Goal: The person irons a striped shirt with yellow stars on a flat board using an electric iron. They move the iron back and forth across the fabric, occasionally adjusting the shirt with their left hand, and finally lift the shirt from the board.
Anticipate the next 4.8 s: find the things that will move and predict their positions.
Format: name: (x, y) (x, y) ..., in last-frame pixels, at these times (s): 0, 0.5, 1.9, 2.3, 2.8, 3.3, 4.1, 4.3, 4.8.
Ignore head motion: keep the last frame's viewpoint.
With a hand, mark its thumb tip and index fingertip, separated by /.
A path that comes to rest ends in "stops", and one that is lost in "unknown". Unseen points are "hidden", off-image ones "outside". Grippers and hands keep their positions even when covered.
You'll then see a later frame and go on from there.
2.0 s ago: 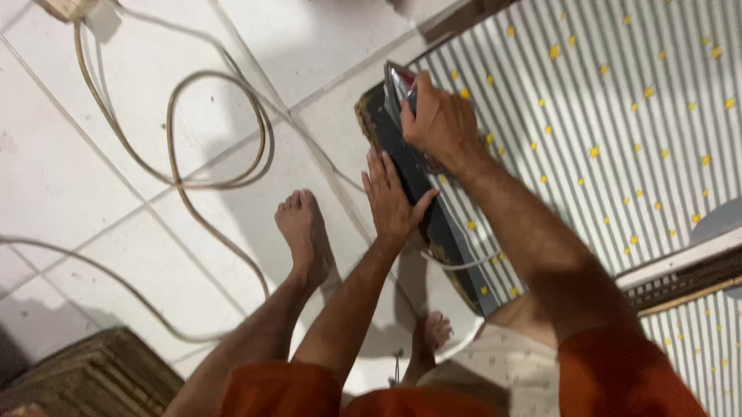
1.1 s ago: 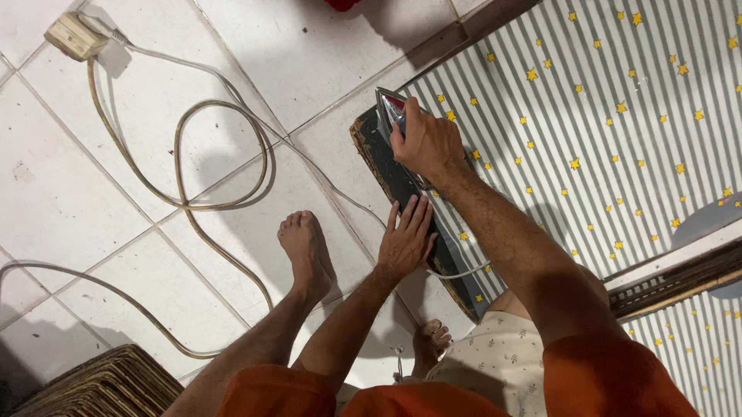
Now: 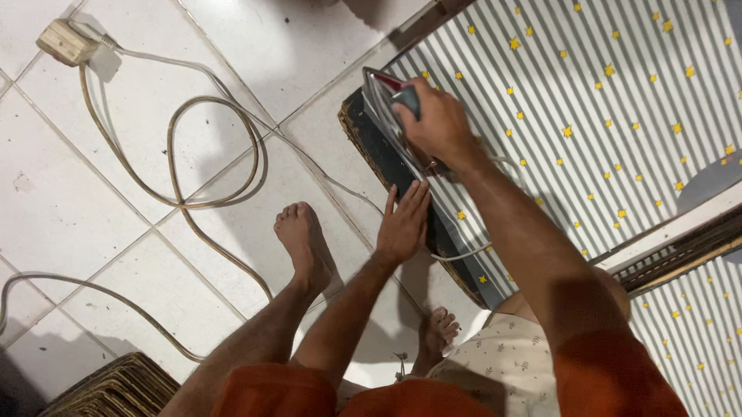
electric iron with dark handle: (400, 118) (446, 152) (472, 115) (486, 172) (486, 168) (474, 174) (494, 197) (508, 211) (506, 215)
left hand: (426, 216)/(431, 190) (392, 100)/(379, 68) (406, 52)/(401, 69) (416, 54)/(406, 66) (412, 51)/(402, 63) (414, 150)/(427, 77) (411, 159)/(425, 85) (414, 159)/(427, 84) (440, 181)/(455, 110)
right hand: (399, 111)/(409, 95) (432, 149)/(449, 134) (452, 100)/(467, 86) (470, 158)/(488, 160) (479, 157)/(490, 161) (458, 161)/(474, 157) (484, 187)/(494, 189) (503, 197)/(511, 201) (499, 199)/(507, 202)

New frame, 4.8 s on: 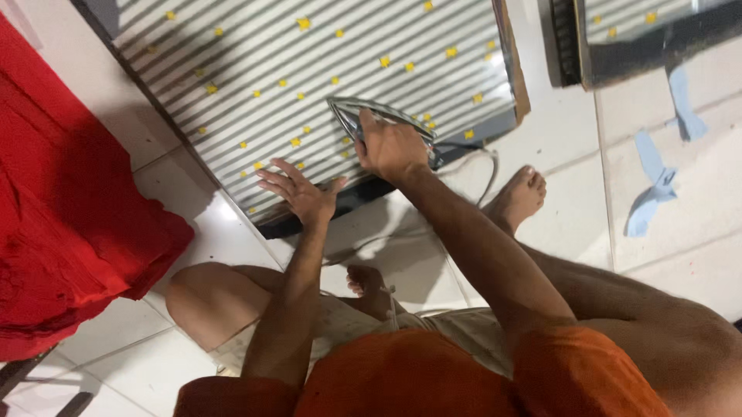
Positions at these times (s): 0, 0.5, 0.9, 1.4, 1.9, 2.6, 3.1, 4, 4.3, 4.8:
electric iron with dark handle: (380, 131) (414, 119) (415, 117) (418, 113) (469, 82) (447, 102) (446, 104) (463, 41) (465, 42) outside
left hand: (344, 175)/(274, 159) (350, 178)/(272, 159) (353, 177)/(273, 152) (394, 154)/(330, 149) (393, 158)/(333, 152) (444, 161)/(419, 147) (445, 146)/(388, 152) (411, 122)/(360, 132) (410, 121)/(361, 125) (410, 118)/(362, 124)
right hand: (358, 142)/(367, 125) (392, 136)/(399, 104) (389, 136)/(397, 108) (391, 124)/(401, 98) (454, 110)/(459, 86) (433, 129)/(434, 110) (433, 135)/(426, 105) (457, 48)/(468, 29) (459, 49)/(469, 32) outside

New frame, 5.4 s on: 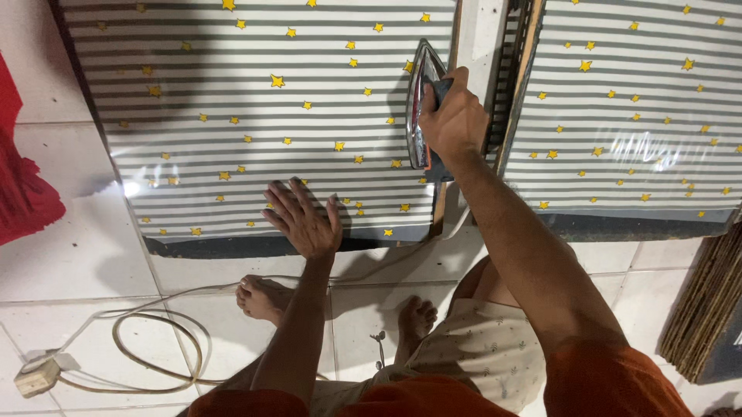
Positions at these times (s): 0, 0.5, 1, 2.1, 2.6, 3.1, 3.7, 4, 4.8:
electric iron with dark handle: (430, 110) (429, 116) (379, 101) (368, 89) (369, 91) (323, 141) (320, 137) (320, 140) (270, 111)
left hand: (330, 197)/(291, 179) (332, 200)/(292, 184) (327, 202)/(286, 183) (310, 202)/(267, 184) (311, 205)/(265, 191) (306, 212)/(262, 194) (274, 212)/(229, 206) (275, 212)/(228, 206) (265, 213)/(221, 208)
right hand: (430, 89)/(448, 83) (427, 90)/(447, 84) (368, 84)/(388, 75) (354, 63)/(377, 57) (354, 64)/(372, 51) (306, 127)/(323, 112) (308, 125)/(319, 113) (307, 125)/(318, 114) (258, 79)/(274, 72)

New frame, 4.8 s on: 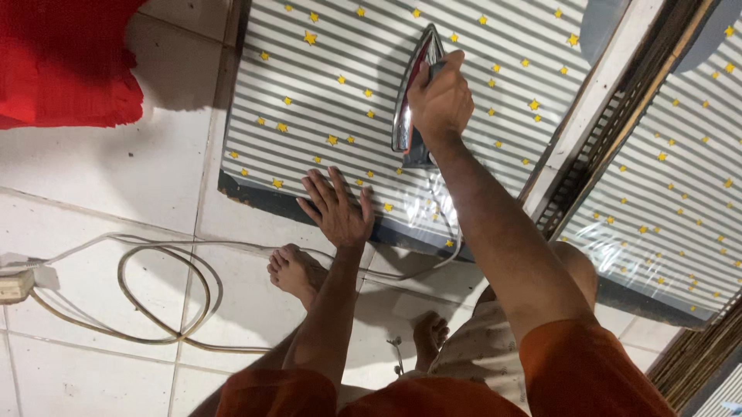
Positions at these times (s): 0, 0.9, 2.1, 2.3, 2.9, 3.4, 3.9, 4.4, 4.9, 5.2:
electric iron with dark handle: (419, 97) (352, 89) (349, 93) (306, 116) (281, 127) (288, 116) (309, 45) (313, 33) (325, 26) outside
left hand: (365, 187)/(330, 169) (336, 179)/(295, 166) (297, 163)/(253, 157) (288, 168)/(248, 160) (284, 170)/(251, 160) (288, 161)/(250, 152) (289, 161)/(251, 150) (306, 125)/(270, 104) (326, 122)/(290, 98) (324, 115)/(288, 94)
right hand: (424, 66)/(442, 66) (339, 76)/(351, 59) (333, 75)/(342, 61) (296, 115)/(301, 98) (266, 128)/(269, 116) (270, 128)/(266, 111) (285, 24)/(301, 2) (292, 25)/outside (299, 38)/(312, 20) outside

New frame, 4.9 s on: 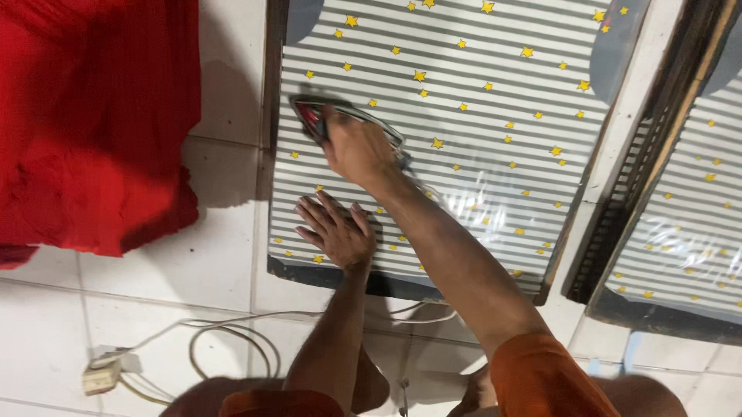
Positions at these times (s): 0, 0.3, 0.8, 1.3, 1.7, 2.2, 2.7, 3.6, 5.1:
electric iron with dark handle: (342, 130) (362, 91) (362, 82) (398, 71) (426, 68) (446, 63) (574, 113) (587, 98) outside
left hand: (354, 205)/(319, 191) (351, 201)/(317, 188) (322, 174)/(284, 164) (305, 142)/(268, 136) (304, 147)/(268, 139) (312, 143)/(275, 137) (313, 143)/(275, 145) (478, 153)/(462, 118) (468, 154)/(448, 118)
right hand: (322, 145)/(330, 126) (352, 96)/(358, 64) (342, 105)/(362, 67) (399, 71)/(410, 53) (403, 64)/(417, 54) (426, 61)/(438, 49) (588, 83)/(617, 83) (600, 72)/(617, 72) outside

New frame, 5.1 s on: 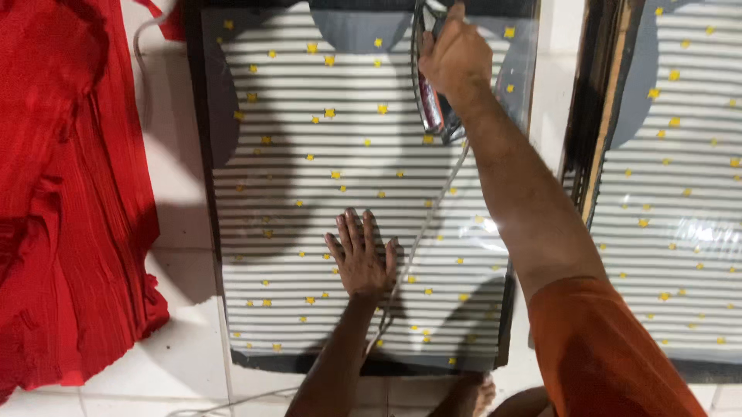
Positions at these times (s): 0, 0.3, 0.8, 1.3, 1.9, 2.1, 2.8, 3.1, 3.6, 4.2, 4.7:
electric iron with dark handle: (436, 72) (436, 72) (418, 97) (393, 113) (363, 234) (314, 334) outside outside (129, 412) outside outside
left hand: (391, 242)/(366, 213) (392, 242)/(366, 213) (392, 242)/(366, 213) (394, 244)/(366, 215) (346, 280)/(328, 252) (282, 303)/(293, 292) outside/(171, 413) (146, 414)/(137, 413) (163, 397)/(137, 404) (291, 381)/(301, 371) (283, 384)/(289, 371)
right hand: (427, 35)/(463, 2) (426, 36)/(453, 23) (405, 62)/(423, 52) (381, 81)/(401, 68) (359, 217)/(369, 197) (300, 309)/(307, 288) outside/(297, 416) (368, 397)/(365, 379) (391, 377)/(393, 363) (482, 332)/(482, 329) (506, 335)/(515, 316)

